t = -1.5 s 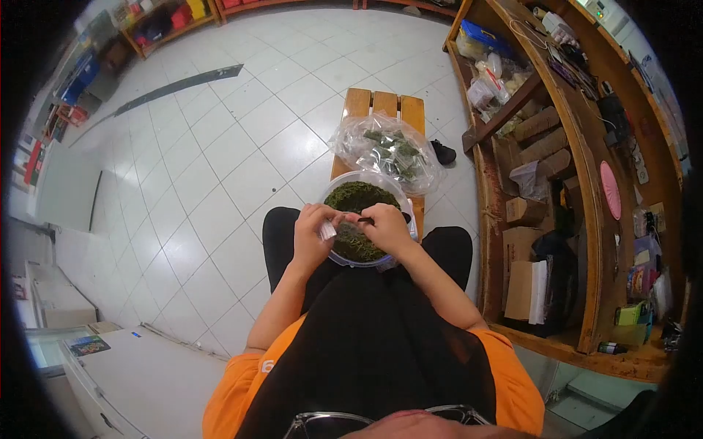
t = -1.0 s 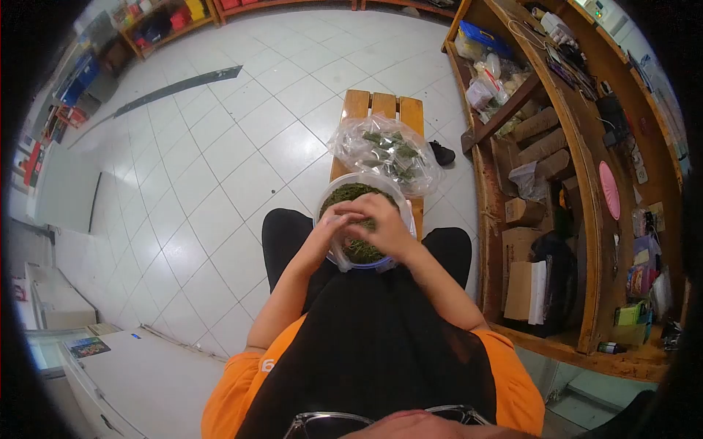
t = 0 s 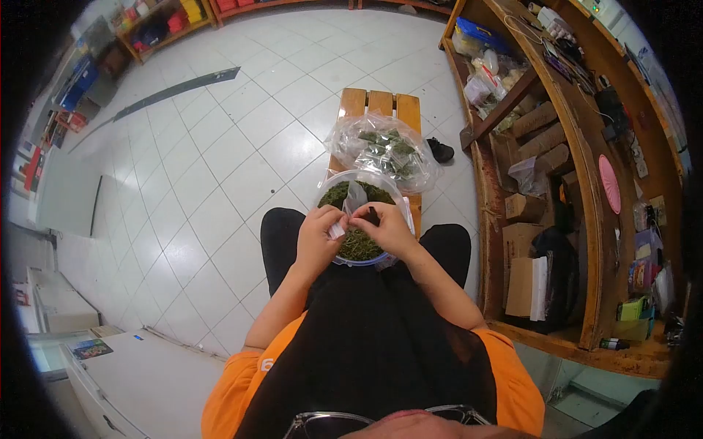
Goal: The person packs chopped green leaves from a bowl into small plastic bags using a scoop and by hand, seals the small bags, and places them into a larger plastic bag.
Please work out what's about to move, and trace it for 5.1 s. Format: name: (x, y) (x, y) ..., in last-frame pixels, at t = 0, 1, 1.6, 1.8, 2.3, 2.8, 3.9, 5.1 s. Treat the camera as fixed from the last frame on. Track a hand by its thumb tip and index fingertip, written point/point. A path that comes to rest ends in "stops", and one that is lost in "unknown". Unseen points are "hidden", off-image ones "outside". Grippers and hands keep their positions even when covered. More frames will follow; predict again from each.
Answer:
black-handled scoop: (372, 215) hidden (370, 230) (370, 230) (370, 230) hidden (379, 230) (377, 187)
bundle of empty small plastic bags: (336, 229) (320, 215) (327, 218) (328, 219) (329, 218) (340, 222) (322, 211) (315, 209)
small clear plastic bag: hidden hidden (334, 183) (329, 157) hidden hidden hidden hidden
small clear plastic bag: (354, 202) (331, 209) (337, 211) (338, 214) (340, 212) (345, 216) (334, 206) (326, 214)
left hand: (348, 222)/(342, 220) (344, 225)/(328, 192) (346, 228)/(335, 194) (346, 230)/(335, 195) (349, 229)/(338, 195) (351, 225)/(348, 197) (346, 218)/(331, 191) (334, 211)/(320, 183)
right hand: (354, 221)/(357, 217) (367, 201)/(358, 199) (344, 194)/(341, 194) (335, 170)/(336, 168) (386, 155)/(388, 146) (352, 213)/(349, 207) (383, 235)/(385, 226) (374, 185)/(375, 187)

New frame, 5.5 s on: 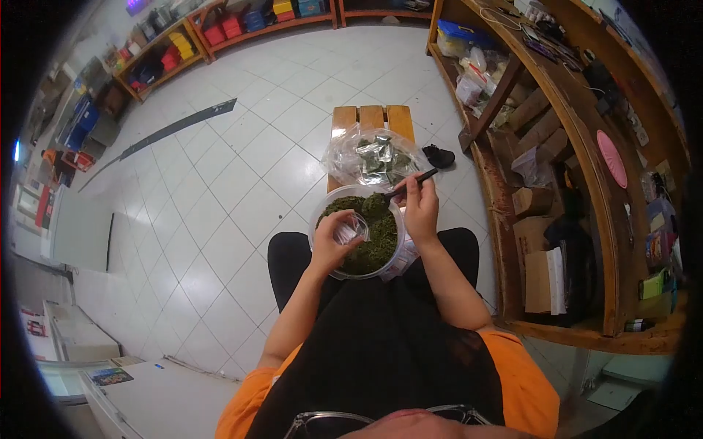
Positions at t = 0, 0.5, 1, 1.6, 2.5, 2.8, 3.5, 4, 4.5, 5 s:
black-handled scoop: (402, 189) (374, 209) (366, 222) (362, 231) (367, 228) (368, 227) (367, 228) (367, 229) (381, 209) (369, 216)
bundle of empty small plastic bags: (344, 233) (333, 231) (320, 239) (318, 244) (331, 249) (339, 251) (335, 256) (300, 238) (305, 240) (339, 234)
small clear plastic bag: (357, 228) (347, 225) (345, 236) (340, 245) hidden hidden hidden hidden hidden hidden
small clear plastic bag: hidden hidden hidden hidden (341, 240) (361, 212) (343, 243) (312, 229) (319, 231) (354, 227)
left hand: (359, 240)/(351, 212) (351, 235)/(336, 210) (334, 230)/(329, 223) (331, 233)/(330, 231) (339, 237)/(341, 220) (354, 240)/(345, 235) (344, 249)/(342, 231) (325, 240)/(305, 214) (329, 245)/(311, 213) (359, 239)/(344, 211)
right hand: (410, 178)/(405, 181) (378, 220)/(378, 217) (358, 224)/(360, 215) (341, 233)/(354, 231) (352, 235)/(352, 227) (351, 237)/(354, 234) (352, 248)/(347, 229) (367, 227)/(372, 228) (380, 199)/(372, 209) (368, 221)/(366, 217)

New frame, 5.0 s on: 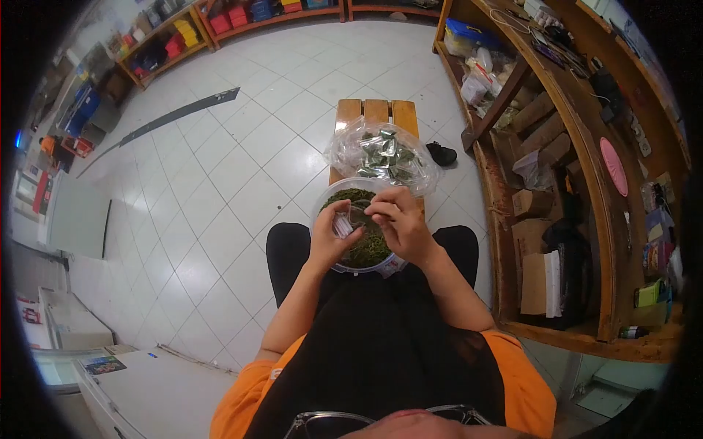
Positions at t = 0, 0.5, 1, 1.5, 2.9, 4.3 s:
black-handled scoop: (373, 209) (366, 221) (358, 227) (378, 195) (364, 220) (385, 201)
bundle of empty small plastic bags: (342, 226) (325, 233) (329, 247) (310, 223) (331, 238) (303, 228)
small clear plastic bag: (357, 219) (347, 231) (345, 241) (351, 206) hidden hidden
small clear plastic bag: hidden hidden hidden hidden (343, 213) (319, 222)
left hand: (362, 232)/(348, 203) (344, 227)/(336, 215) (338, 233)/(336, 229) (327, 217)/(319, 205) (332, 227)/(325, 231) (321, 225)/(306, 199)
right hand: (374, 213)/(372, 209) (359, 221)/(355, 211) (344, 232)/(351, 225) (358, 196)/(358, 200) (362, 220)/(361, 217) (392, 189)/(385, 194)

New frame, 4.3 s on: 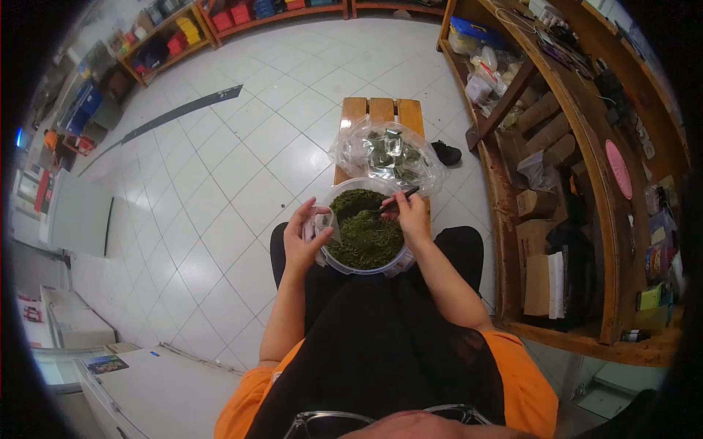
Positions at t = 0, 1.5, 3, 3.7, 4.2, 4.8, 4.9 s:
black-handled scoop: (392, 202) (362, 222) (377, 224) (373, 223) (371, 222) (392, 201) (399, 196)
bundle of empty small plastic bags: (310, 229) (335, 243) (341, 242) (342, 246) (315, 231) (320, 231) (326, 231)
small clear plastic bag: (326, 224) (350, 236) hidden hidden hidden hidden hidden
small clear plastic bag: hidden hidden (364, 209) (351, 234) (327, 221) (332, 220) (337, 220)
left hand: (328, 227)/(313, 200) (345, 227)/(342, 225) (355, 229)/(350, 228) (355, 248)/(353, 217) (333, 231)/(314, 201) (338, 231)/(322, 200) (342, 232)/(330, 200)
right hand: (399, 190)/(392, 195) (356, 228)/(362, 222) (361, 233)/(366, 227) (360, 238)/(354, 222) (368, 223)/(370, 224) (398, 191)/(388, 195) (408, 184)/(397, 188)

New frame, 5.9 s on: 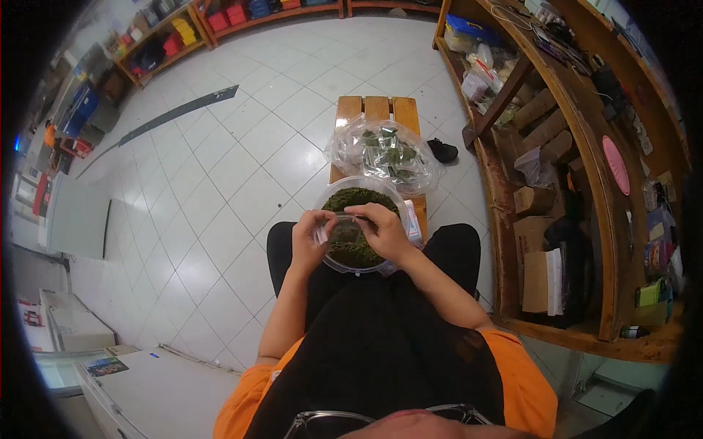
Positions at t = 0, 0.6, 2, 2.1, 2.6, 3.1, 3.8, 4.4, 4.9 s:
black-handled scoop: (365, 219) (365, 224) (368, 220) (359, 224) (360, 223) (362, 223) (393, 198) (376, 207) (364, 217)
bundle of empty small plastic bags: (321, 234) (323, 240) (333, 239) (339, 242) (335, 242) (303, 230) (314, 230) (331, 228) (318, 233)
small clear plastic bag: hidden hidden (359, 206) (348, 223) (344, 230) (315, 221) (327, 222) (344, 218) (343, 229)
left hand: (335, 223)/(330, 216) (338, 226)/(334, 224) (350, 228)/(342, 225) (343, 227)/(337, 227) (348, 240)/(345, 217) (325, 232)/(305, 198) (338, 235)/(317, 197) (355, 232)/(335, 202) (333, 224)/(328, 219)
right hand: (357, 222)/(350, 210) (349, 227)/(358, 227) (354, 231)/(358, 223) (353, 232)/(357, 224) (355, 240)/(347, 220) (359, 224)/(364, 225) (398, 187)/(392, 195) (370, 217)/(367, 209) (360, 220)/(355, 211)

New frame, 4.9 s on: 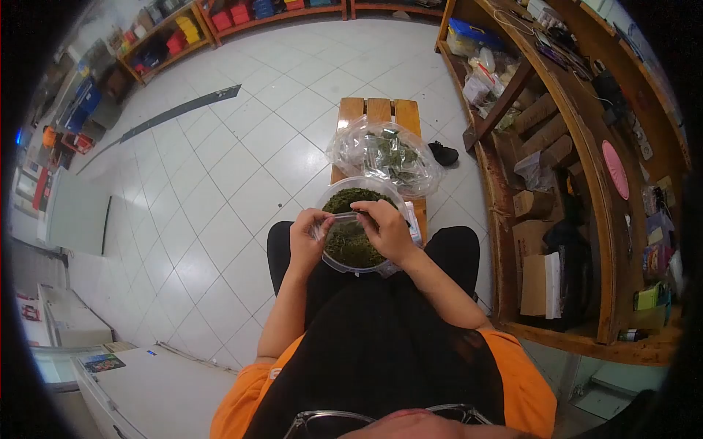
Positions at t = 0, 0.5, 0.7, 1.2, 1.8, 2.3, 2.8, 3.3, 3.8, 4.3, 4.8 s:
black-handled scoop: (366, 216) (361, 222) (359, 220) hidden hidden (369, 218) (371, 214) (373, 212) (375, 209) (401, 197) (370, 208)
bundle of empty small plastic bags: (320, 232) (319, 236) (313, 226) (349, 258) (342, 252) (333, 235) (325, 232) (318, 229) (316, 227) (324, 230) (335, 226)
small clear plastic bag: hidden hidden hidden hidden (349, 241) (355, 203) (333, 215) (331, 220) (329, 218) (338, 222) (347, 219)
left hand: (334, 223)/(329, 218) (330, 228)/(329, 222) (331, 222)/(327, 211) (348, 231)/(359, 214) (342, 240)/(352, 221) (350, 226)/(345, 225) (348, 238)/(342, 232) (340, 237)/(323, 201) (340, 233)/(318, 199) (350, 235)/(330, 201) (358, 230)/(339, 200)
right hand: (361, 219)/(356, 210) (347, 226)/(363, 225) (342, 229)/(352, 230) (356, 235)/(349, 226) (354, 235)/(352, 227) (355, 227)/(358, 222) (352, 229)/(345, 215) (372, 208)/(374, 203) (365, 214)/(365, 206) (404, 184)/(398, 184) (368, 218)/(360, 213)

